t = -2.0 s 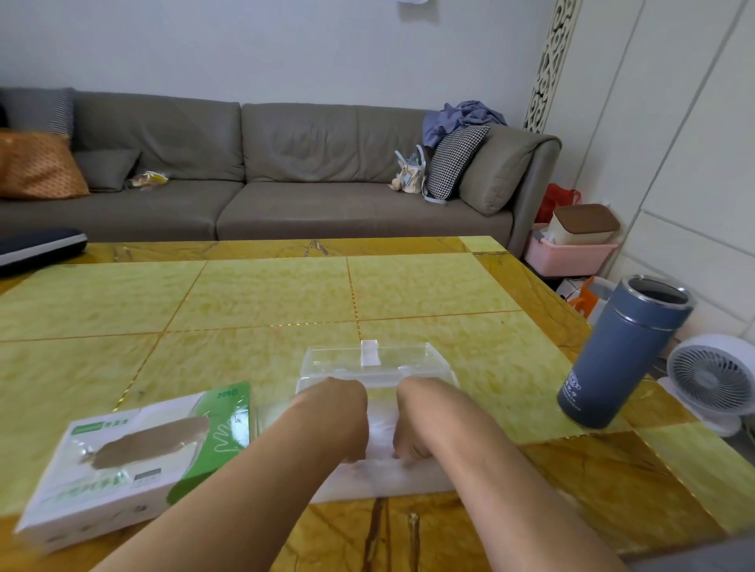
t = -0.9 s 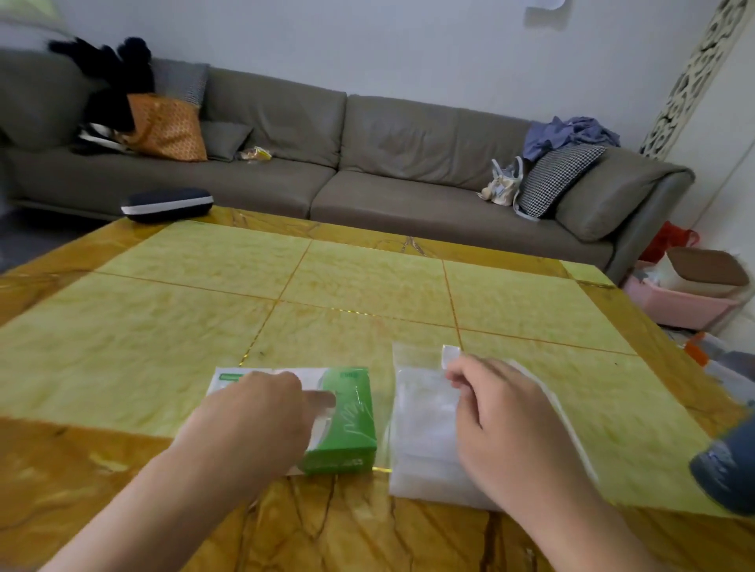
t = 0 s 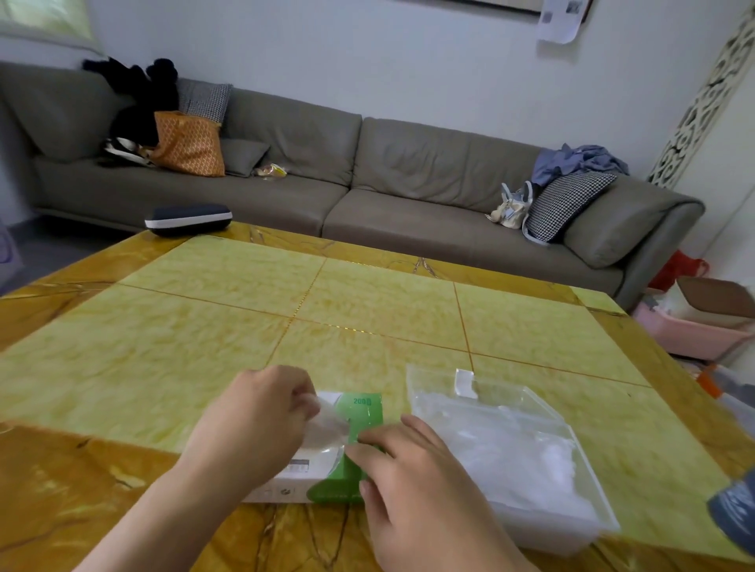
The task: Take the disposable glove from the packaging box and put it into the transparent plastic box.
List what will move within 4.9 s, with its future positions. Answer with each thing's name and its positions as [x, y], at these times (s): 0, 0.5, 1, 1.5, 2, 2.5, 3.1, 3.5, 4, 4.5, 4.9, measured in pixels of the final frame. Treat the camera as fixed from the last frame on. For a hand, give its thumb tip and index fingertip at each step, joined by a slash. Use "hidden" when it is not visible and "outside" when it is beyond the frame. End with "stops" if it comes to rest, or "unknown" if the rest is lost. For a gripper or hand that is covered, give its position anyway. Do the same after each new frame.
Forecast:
clear disposable plastic glove: [323, 425] [370, 377] [458, 484] [457, 460] [497, 445] [529, 424] [575, 456] [573, 469] [557, 468] [523, 474] [528, 480]
left hand: [307, 395]/[308, 413] [347, 354]/[365, 374] [445, 399]/[446, 449] [388, 370]/[399, 399] [426, 421]/[424, 431] [466, 344]/[461, 339] [539, 484]/[522, 430] [519, 492]/[514, 434] [526, 487]/[521, 442] [462, 494]/[490, 432] [489, 483]/[503, 437]
right hand: [367, 497]/[346, 464] [431, 418]/[407, 380] [474, 381]/[478, 398] [481, 405]/[493, 424] [507, 376]/[493, 409] [585, 387]/[572, 416] [565, 421]/[584, 449] [580, 439]/[589, 439] [536, 449]/[537, 457] [511, 506]/[502, 454] [509, 505]/[496, 457]

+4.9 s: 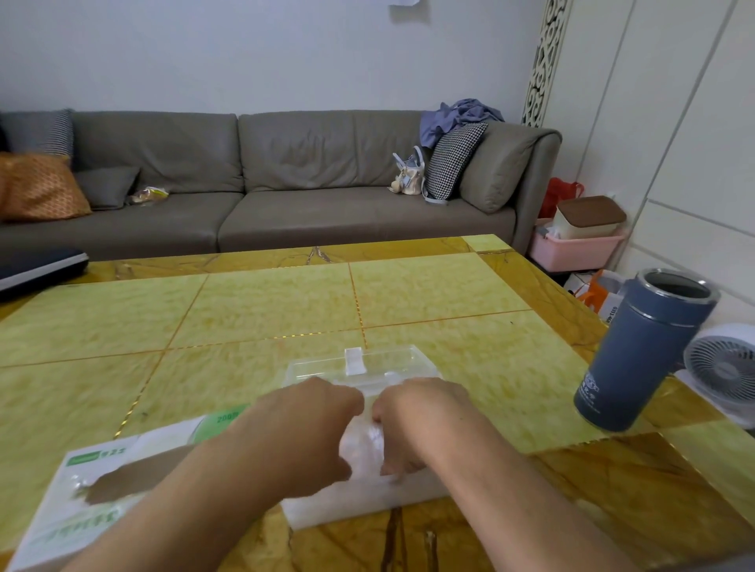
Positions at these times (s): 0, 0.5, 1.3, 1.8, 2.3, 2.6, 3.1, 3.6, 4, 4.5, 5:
clear disposable plastic glove: [366, 446] [375, 449] [312, 446] [312, 446] [312, 446] [312, 446] [312, 446] hidden hidden hidden hidden
clear disposable plastic glove: hidden hidden hidden hidden [139, 460] [160, 459] [149, 406] [217, 469] [239, 451] [239, 399] [322, 430]
left hand: [353, 457]/[367, 406] [341, 467]/[339, 403] [259, 407]/[302, 379] [180, 471]/[148, 522] [141, 421]/[131, 427] [160, 436]/[143, 459] [141, 388]/[158, 390] [166, 408]/[195, 364] [155, 414]/[195, 412] [130, 386]/[155, 352] [139, 370]/[154, 354]
right hand: [387, 468]/[381, 425] [410, 459]/[405, 443] [388, 406]/[378, 393] [227, 535]/[191, 458] outside/[221, 532] [243, 566]/[224, 486] [141, 497]/[175, 405] [273, 393]/[241, 383] [315, 375]/[298, 360] [330, 376]/[336, 376] [378, 348]/[374, 357]

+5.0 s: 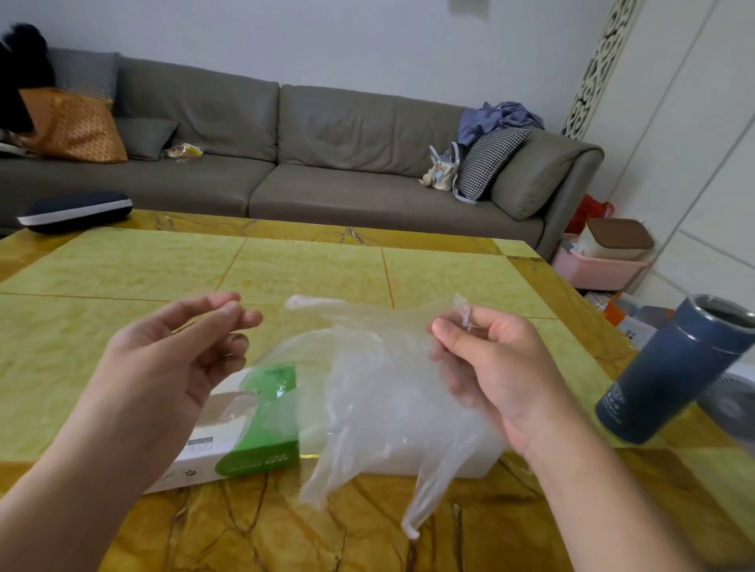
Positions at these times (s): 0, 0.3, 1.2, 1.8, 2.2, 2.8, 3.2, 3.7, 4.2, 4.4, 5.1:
clear disposable plastic glove: [377, 395] [421, 395] [445, 405] [431, 408] [423, 413] [432, 413] [430, 409] [396, 397] stops
left hand: [230, 313]/[240, 301] [413, 354]/[423, 335] [425, 420]/[417, 384] [415, 365]/[432, 358] [395, 419]/[370, 376] [388, 416]/[384, 414] [387, 423]/[386, 415] [350, 350]/[361, 349] [213, 425]/[215, 442] [231, 404]/[234, 427] [207, 354]/[207, 371]
right hand: [439, 328]/[433, 336] [463, 351]/[463, 368] [476, 370]/[483, 331] [425, 437]/[417, 397] [440, 439]/[445, 420] [459, 428]/[458, 428] [455, 425]/[464, 428] [450, 388]/[418, 383] [276, 466]/[249, 420] [278, 473]/[248, 427] [283, 489]/[250, 441]

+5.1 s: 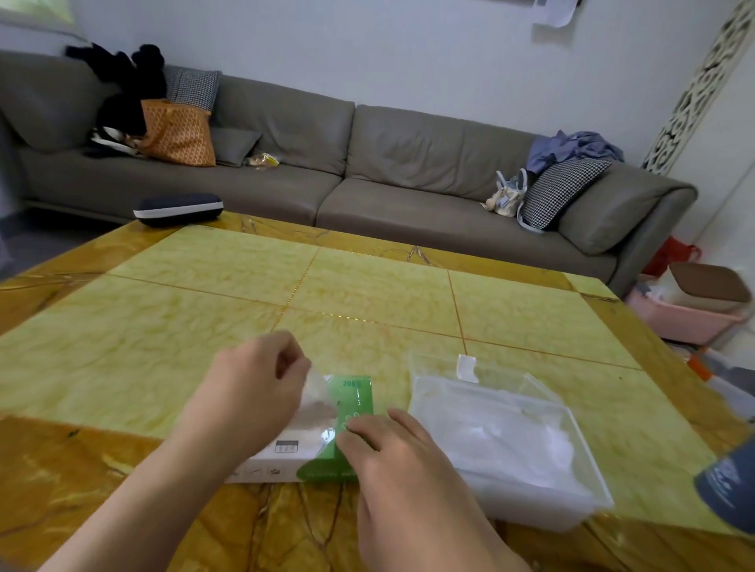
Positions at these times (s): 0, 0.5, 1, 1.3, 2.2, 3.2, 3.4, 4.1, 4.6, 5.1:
clear disposable plastic glove: [309, 401] [279, 362] [410, 434] [476, 452] [584, 428] [583, 452] [564, 455] [574, 465] [575, 463] [557, 461]
left hand: [305, 360]/[305, 377] [238, 272]/[261, 286] [355, 321]/[361, 344] [404, 398]/[398, 422] [542, 388]/[565, 387] [521, 466]/[503, 429] [498, 473]/[496, 424] [489, 438]/[486, 417] [483, 460]/[473, 441] [469, 433]/[489, 434]
right hand: [368, 509]/[335, 452] [358, 477]/[339, 430] [442, 363]/[425, 383] [473, 375]/[467, 374] [557, 407]/[568, 430] [524, 441]/[518, 438] [520, 473]/[517, 439] [527, 478]/[504, 439] [539, 481]/[554, 479] [534, 477]/[542, 474]

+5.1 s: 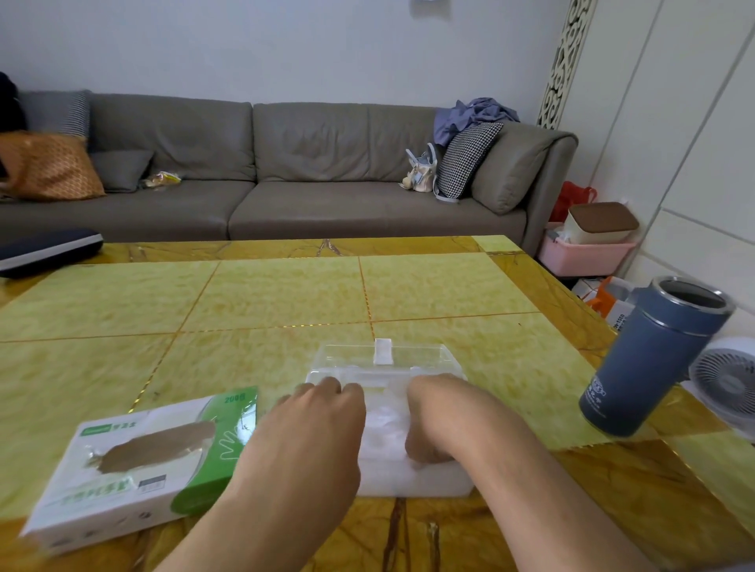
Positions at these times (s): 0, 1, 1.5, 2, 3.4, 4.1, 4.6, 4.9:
clear disposable plastic glove: [385, 430] [302, 401] [262, 441] [262, 441] hidden hidden hidden hidden
clear disposable plastic glove: hidden hidden hidden [186, 450] [275, 458] [297, 434] [309, 416] [305, 434]
left hand: [336, 421]/[355, 416] [344, 475]/[356, 460] [168, 437]/[186, 468] [159, 440]/[145, 480] [157, 362]/[253, 384] [223, 390]/[242, 404] [185, 372]/[210, 367] [230, 380]/[229, 411]
right hand: [420, 443]/[425, 438] [380, 421]/[365, 384] [275, 466]/[249, 411] [242, 568]/[209, 519] [315, 364]/[341, 401] [350, 370]/[351, 389] [378, 351]/[374, 383] [360, 365]/[353, 395]

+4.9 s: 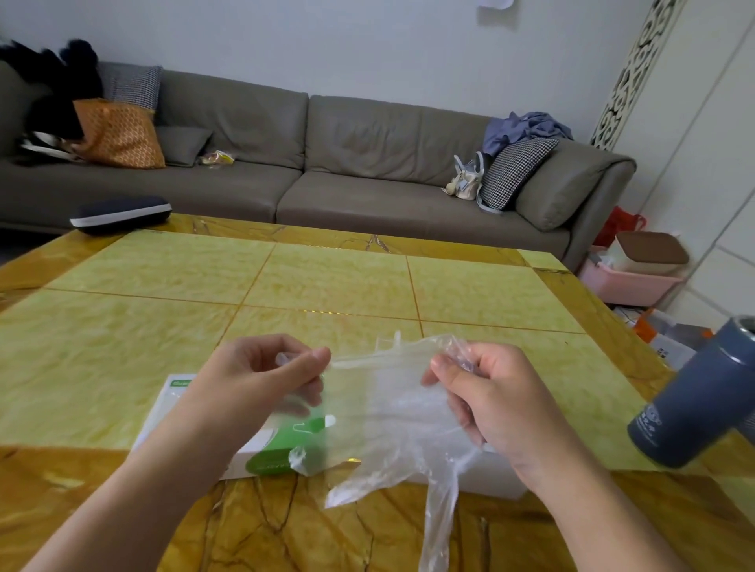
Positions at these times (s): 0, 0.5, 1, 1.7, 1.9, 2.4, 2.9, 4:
clear disposable plastic glove: [389, 413] [447, 370] [473, 406] [451, 409] [446, 417] [444, 422] [444, 419] [433, 401]
left hand: [332, 354]/[324, 381] [289, 285]/[301, 311] [485, 423]/[453, 392] [462, 427]/[446, 402] [440, 445]/[444, 399] [436, 415]/[426, 403] [438, 430]/[408, 402] [262, 429]/[247, 447]
right hand: [440, 358]/[432, 385] [525, 336]/[507, 372] [512, 375]/[531, 401] [481, 417]/[476, 416] [471, 439]/[467, 418] [452, 445]/[434, 404] [470, 446]/[433, 389] [295, 489]/[300, 458]

